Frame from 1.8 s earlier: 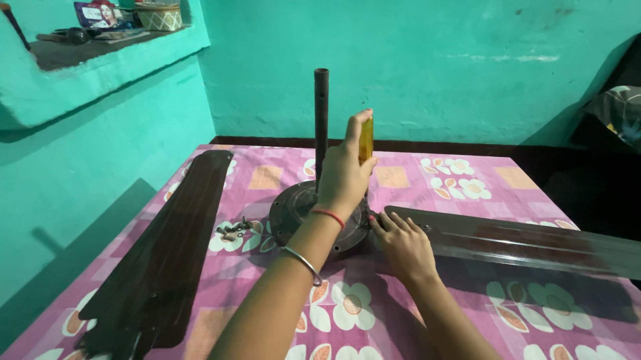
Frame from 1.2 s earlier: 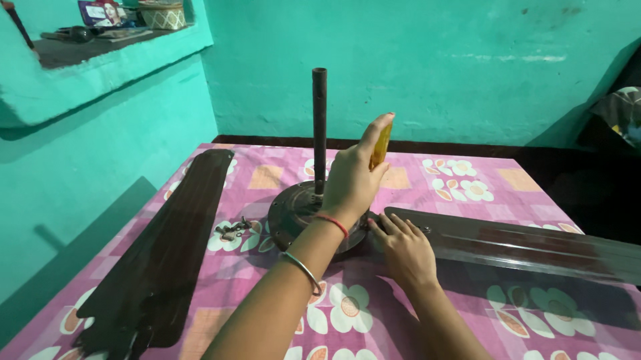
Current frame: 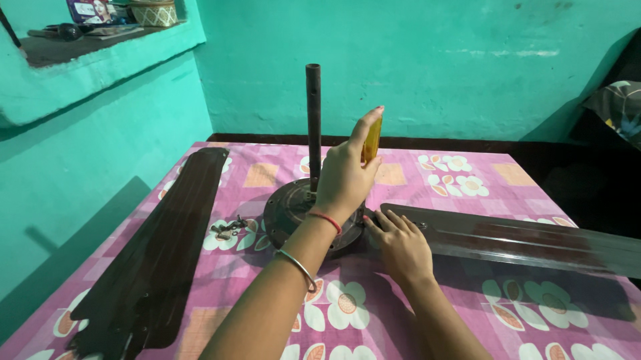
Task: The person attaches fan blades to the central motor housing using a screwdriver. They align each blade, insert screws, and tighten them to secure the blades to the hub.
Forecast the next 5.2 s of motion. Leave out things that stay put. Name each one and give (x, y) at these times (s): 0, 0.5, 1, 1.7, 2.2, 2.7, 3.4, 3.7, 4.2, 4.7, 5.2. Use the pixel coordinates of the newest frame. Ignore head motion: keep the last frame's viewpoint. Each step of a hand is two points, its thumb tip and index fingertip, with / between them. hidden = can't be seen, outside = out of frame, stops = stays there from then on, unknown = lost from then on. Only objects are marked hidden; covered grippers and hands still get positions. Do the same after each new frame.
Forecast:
yellow-handled screwdriver: (370, 156) (373, 161) (371, 155) (375, 149) (371, 149) (381, 142) (374, 143) (372, 142) (373, 144) (379, 144) (379, 148)
left hand: (382, 155)/(379, 107) (385, 153)/(387, 110) (384, 148)/(386, 106) (385, 142)/(384, 102) (386, 143)/(380, 109) (389, 145)/(387, 111) (383, 142)/(382, 106) (381, 139)/(381, 102) (383, 141)/(378, 105) (394, 141)/(388, 105) (395, 147)/(387, 107)
right hand: (387, 238)/(367, 215) (385, 239)/(367, 215) (386, 240)/(367, 215) (382, 248)/(366, 215) (383, 242)/(368, 214) (385, 240)/(367, 214) (385, 240)/(367, 214) (384, 242)/(368, 215) (387, 240)/(368, 215) (373, 246)/(366, 217) (398, 179)/(404, 165)

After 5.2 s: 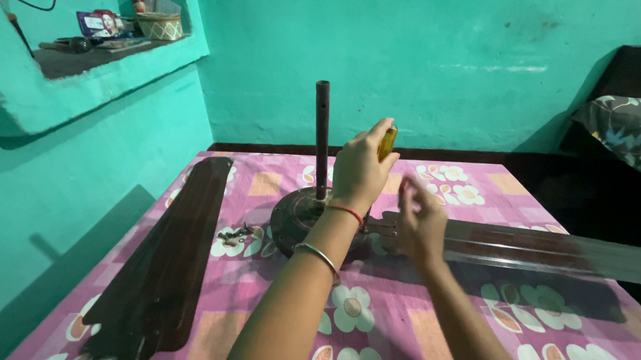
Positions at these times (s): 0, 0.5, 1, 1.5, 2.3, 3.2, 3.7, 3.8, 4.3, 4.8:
yellow-handled screwdriver: (383, 156) (376, 172) (377, 173) (378, 175) (374, 170) stops
left hand: (398, 155)/(390, 117) (354, 180)/(332, 149) (345, 226)/(311, 194) stops
right hand: (401, 185)/(406, 173) (381, 142)/(385, 119) (376, 147)/(388, 121) (373, 149)/(393, 125) (366, 149)/(382, 116) (371, 154)/(388, 116) (371, 150)/(379, 110) (374, 155)/(386, 117) (374, 151)/(391, 114) (372, 150)/(385, 114)

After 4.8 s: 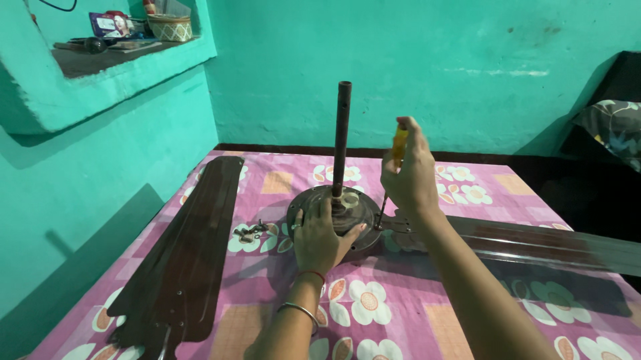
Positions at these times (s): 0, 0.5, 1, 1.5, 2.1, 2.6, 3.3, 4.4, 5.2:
right hand: (389, 150)/(403, 115) (385, 153)/(398, 109) (382, 154)/(394, 109) (384, 160)/(403, 111) (375, 159)/(401, 115) (381, 159)/(404, 115) (387, 160)/(414, 109) (387, 163)/(412, 110) (386, 154)/(414, 111)

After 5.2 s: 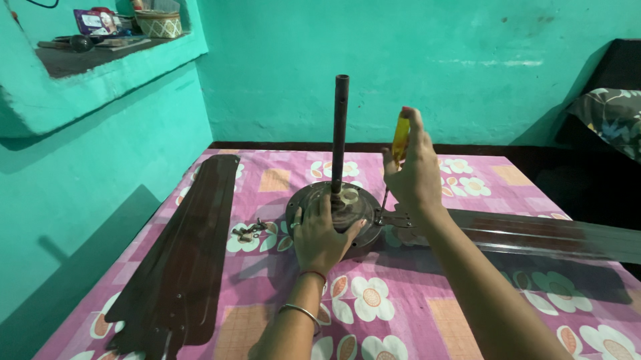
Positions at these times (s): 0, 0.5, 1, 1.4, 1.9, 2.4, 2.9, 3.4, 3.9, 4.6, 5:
yellow-handled screwdriver: (395, 162) (395, 190) (403, 189) (362, 278) (376, 277) stops
left hand: (363, 223)/(326, 190) (364, 223)/(328, 188) (363, 221)/(328, 189) (341, 220)/(328, 191) (343, 219)/(329, 194) (266, 203)/(257, 195) (231, 210)/(228, 207) (229, 209)/(227, 208) (231, 209)/(228, 208) (302, 216)/(293, 197) (361, 267)/(351, 259)
right hand: (385, 149)/(413, 105) (392, 186)/(409, 143) (400, 193)/(411, 155) (366, 291)/(355, 269) (387, 258)/(368, 234) (373, 246)/(359, 231) (273, 232)/(264, 215) (263, 233)/(254, 229) (259, 228)/(254, 225) (325, 237)/(319, 224) (407, 237)/(413, 218)

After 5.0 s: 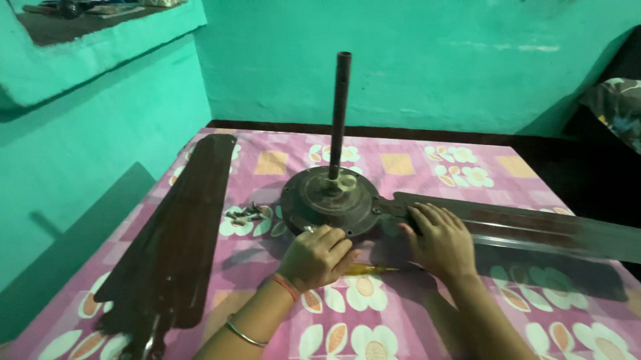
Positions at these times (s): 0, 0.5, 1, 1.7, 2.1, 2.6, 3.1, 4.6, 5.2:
yellow-handled screwdriver: (371, 269) (369, 261) (335, 224) (364, 153) (376, 141) (378, 121) (382, 121) (386, 120) (389, 128)
dark brown fan blade: (523, 229) (523, 229) (523, 229) (523, 229) (509, 226) (502, 231) (505, 229) (512, 226) (513, 231)
left hand: (356, 254)/(347, 246) (363, 269)/(347, 256) (323, 217)/(306, 195) (367, 142)/(361, 115) (384, 147)/(380, 95) (387, 129)/(377, 81) (393, 131)/(387, 84) (398, 134)/(400, 82) (404, 137)/(406, 93)
right hand: (404, 225)/(412, 205) (401, 229)/(407, 207) (400, 228)/(405, 207) (393, 254)/(390, 198) (379, 233)/(388, 195) (383, 218)/(381, 198) (382, 220)/(377, 202) (381, 220)/(381, 204) (376, 222)/(375, 205)

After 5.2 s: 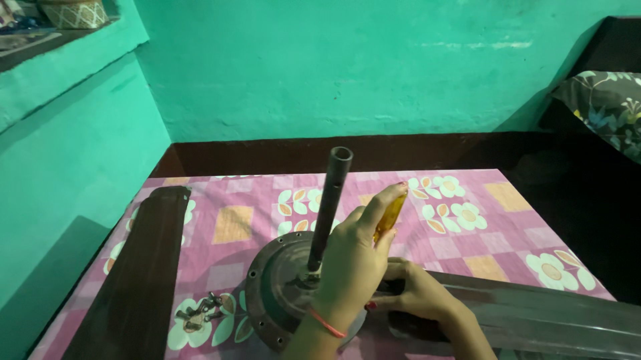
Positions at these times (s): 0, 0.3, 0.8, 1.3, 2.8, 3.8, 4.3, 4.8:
yellow-handled screwdriver: (382, 230) (385, 230) (390, 243) (381, 250) (382, 224) (391, 235) (386, 234) (395, 244)
dark brown fan blade: (531, 320) (529, 312) (549, 316) (539, 299) (547, 300) (539, 287) (534, 282) (539, 289)
left hand: (399, 230)/(399, 184) (403, 228)/(401, 185) (406, 233)/(411, 186) (387, 238)/(384, 193) (399, 213)/(395, 161) (408, 220)/(411, 177) (404, 217)/(398, 172) (411, 221)/(420, 177)
right hand: (370, 310)/(366, 282) (371, 310)/(367, 284) (412, 277)/(433, 250) (514, 294)/(591, 332) (420, 296)/(417, 284) (423, 288)/(422, 276) (423, 287)/(424, 272) (429, 302)/(421, 281)

